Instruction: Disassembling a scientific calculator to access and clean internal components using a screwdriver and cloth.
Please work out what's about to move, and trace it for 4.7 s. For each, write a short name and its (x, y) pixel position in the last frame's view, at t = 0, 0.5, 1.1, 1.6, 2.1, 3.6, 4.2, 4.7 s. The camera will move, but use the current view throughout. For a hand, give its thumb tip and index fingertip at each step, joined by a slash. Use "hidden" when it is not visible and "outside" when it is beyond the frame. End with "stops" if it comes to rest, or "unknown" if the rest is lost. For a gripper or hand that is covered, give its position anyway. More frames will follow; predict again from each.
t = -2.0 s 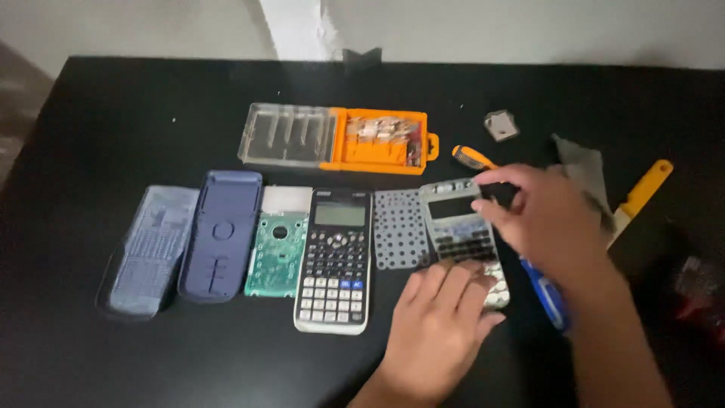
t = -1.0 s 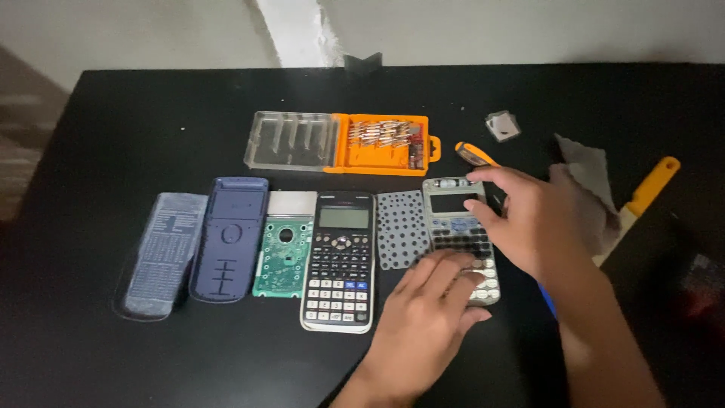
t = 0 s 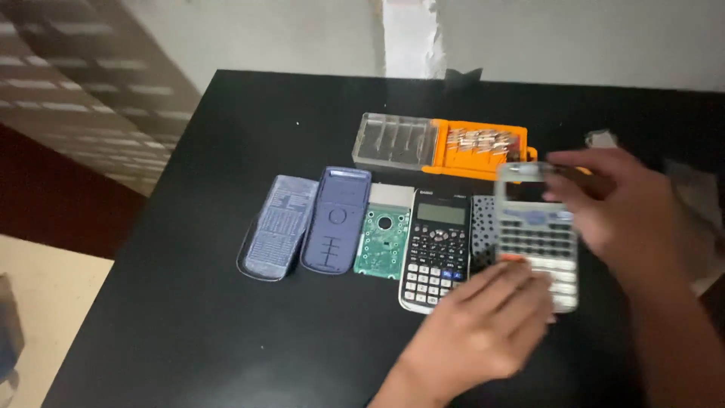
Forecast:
white calculator front shell: (536, 236) (352, 213) (330, 217) (323, 215) (321, 216) (444, 275) (452, 275) (454, 275)
small battery: (530, 171) (349, 162) hidden hidden hidden hidden hidden hidden
bunch of loose calculator keys: (538, 255) (354, 231) hidden hidden hidden (324, 243) stops
left hand: (552, 310)/(547, 305) (340, 284)/(343, 265) (317, 271)/(304, 247) (308, 267)/(291, 242) (304, 265)/(291, 242) (268, 259)/(283, 204) (260, 256)/(280, 214) (251, 256)/(275, 230)
right hand: (550, 178)/(550, 157) (367, 161)/(365, 148) (335, 154)/(336, 144) (303, 162)/(315, 153) (303, 159)/(311, 147) (453, 227)/(449, 194) (454, 225)/(456, 192) (458, 225)/(458, 191)

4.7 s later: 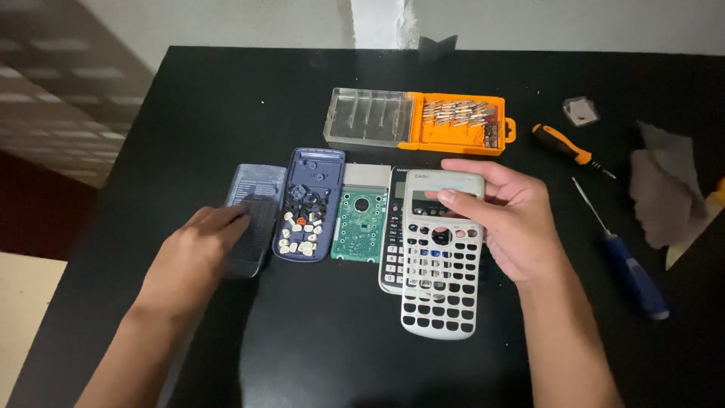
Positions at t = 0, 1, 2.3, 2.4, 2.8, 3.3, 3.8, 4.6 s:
white calculator front shell: (442, 253) (461, 246) (508, 231) (506, 232) (510, 231) (512, 228) (512, 230) (536, 220)
left hand: (225, 248)/(249, 218) (260, 209)/(263, 206) (322, 183)/(326, 163) (319, 184)/(324, 168) (314, 176)/(319, 171) (315, 175)/(321, 158) (305, 178)/(323, 174) (314, 179)/(323, 176)
right hand: (444, 200)/(442, 164) (467, 194)/(465, 165) (517, 183)/(513, 149) (514, 175)/(515, 144) (515, 175)/(516, 145) (519, 175)/(520, 143) (520, 175)/(519, 146) (554, 169)/(556, 139)

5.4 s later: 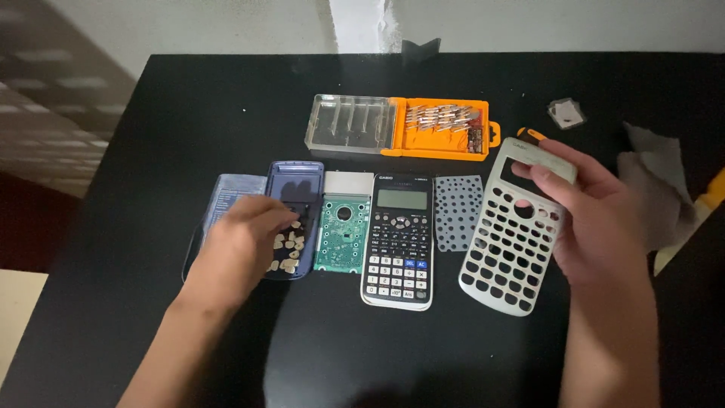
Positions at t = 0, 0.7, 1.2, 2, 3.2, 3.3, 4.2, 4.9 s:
white calculator front shell: (518, 226) (549, 226) (583, 221) (578, 243) (593, 248) (590, 246) (566, 237) (566, 237)
gray cleaning cloth: (655, 184) (655, 184) (655, 184) (655, 184) (662, 170) (654, 169) (545, 247) (546, 279)
left hand: (278, 227)/(293, 215) (577, 320)/(547, 258) (568, 276)/(568, 241) (537, 287)/(588, 253) (584, 296)/(546, 227) (580, 299)/(534, 223) (548, 274)/(525, 209) (556, 318)/(528, 220)
right hand: (533, 172)/(539, 141) (569, 163)/(561, 159) (574, 167)/(563, 145) (589, 225)/(588, 206) (639, 203)/(664, 186) (643, 208)/(662, 186) (548, 256)/(534, 236) (536, 302)/(529, 302)

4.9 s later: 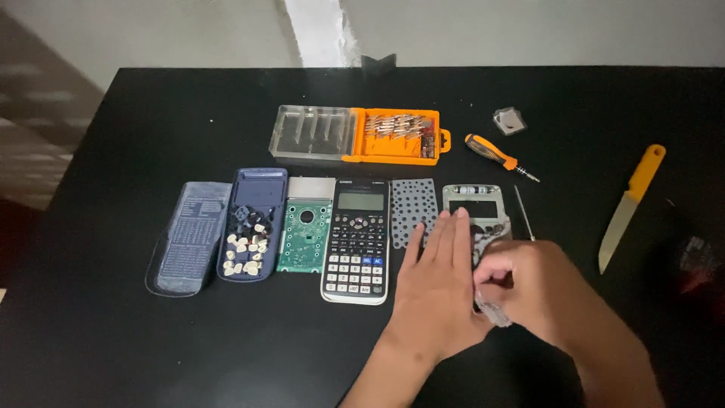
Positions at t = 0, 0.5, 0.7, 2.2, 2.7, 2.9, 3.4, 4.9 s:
white calculator front shell: (477, 232) (477, 232) (477, 232) (473, 209) (452, 233) stops
gray cleaning cloth: (489, 272) (492, 246) (493, 236) (618, 191) stops
orange and black screwdriver: (498, 155) (498, 155) (498, 155) (527, 115) (479, 141) (475, 142) (466, 149) (436, 153)
left hand: (497, 307)/(468, 218) (505, 305)/(464, 212) (487, 290)/(461, 211) (519, 249)/(491, 212) (531, 250)/(510, 204) (531, 252)/(506, 204) (529, 252)/(505, 209) (506, 256)/(507, 243)
right hand: (482, 294)/(475, 294) (475, 225)/(470, 217) (476, 265)/(464, 242) (513, 139)/(521, 111) (466, 151)/(454, 153) (464, 157)/(478, 137) (459, 169)/(462, 142) (444, 172)/(436, 135)

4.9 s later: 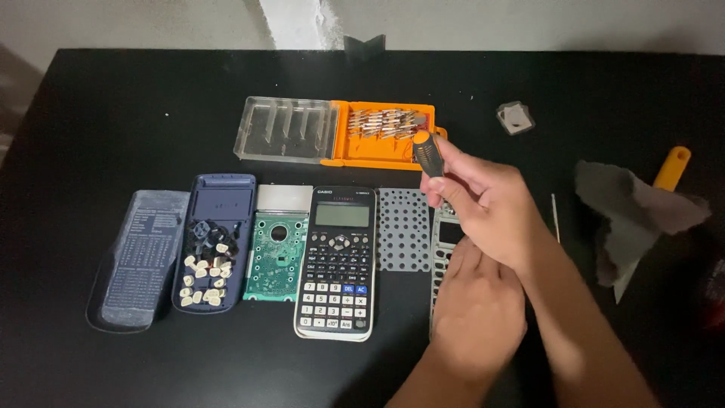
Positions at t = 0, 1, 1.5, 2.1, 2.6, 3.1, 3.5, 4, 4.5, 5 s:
white calculator front shell: (444, 252) (444, 252) (444, 252) (494, 264) (484, 258) (470, 232) (470, 232) (481, 273) stops
orange and black screwdriver: (431, 162) (452, 149) (495, 131) (500, 175) (531, 151) (548, 138) (545, 178) (516, 189) stops
small battery: (465, 211) (465, 211) (465, 211) (481, 180) (495, 151) (492, 162) stops
left hand: (508, 280)/(510, 264) (514, 282)/(508, 251) (516, 277)/(514, 229) (478, 246)/(490, 204) (498, 253)/(491, 240) (506, 255)/(494, 244) (514, 256)/(498, 218) (462, 231)/(444, 205) stops
right hand: (440, 184)/(431, 138) (452, 165)/(432, 131) (489, 143)/(485, 103) (471, 212)/(467, 185) (488, 169)/(499, 152) (514, 142)/(520, 139) (534, 170)/(528, 165) (504, 181)/(494, 187) stops

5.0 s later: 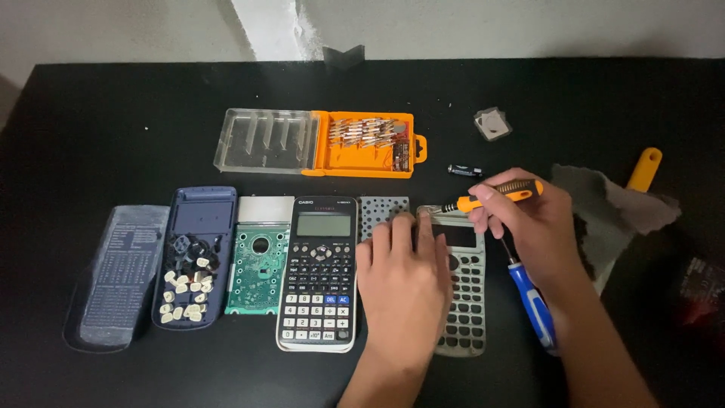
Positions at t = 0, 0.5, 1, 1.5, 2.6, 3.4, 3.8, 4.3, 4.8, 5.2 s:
orange and black screwdriver: (492, 197) (491, 197) (500, 180) (455, 206) (461, 200) (519, 170) (496, 182) (491, 184) stops
left hand: (441, 238)/(425, 211) (441, 238)/(426, 214) (439, 235)/(427, 215) (438, 235)/(425, 218) (440, 235)/(414, 202) (439, 236)/(428, 218) (438, 235)/(427, 220) (440, 236)/(428, 219) (436, 232)/(426, 221) (433, 225)/(429, 218)
right hand: (479, 191)/(470, 196) (477, 192)/(472, 197) (487, 180)/(477, 176) (438, 221)/(437, 215) (442, 213)/(440, 208) (515, 167)/(497, 193) (478, 180)/(473, 204) (469, 185)/(480, 225) (470, 187)/(471, 218) (463, 191)/(483, 232)

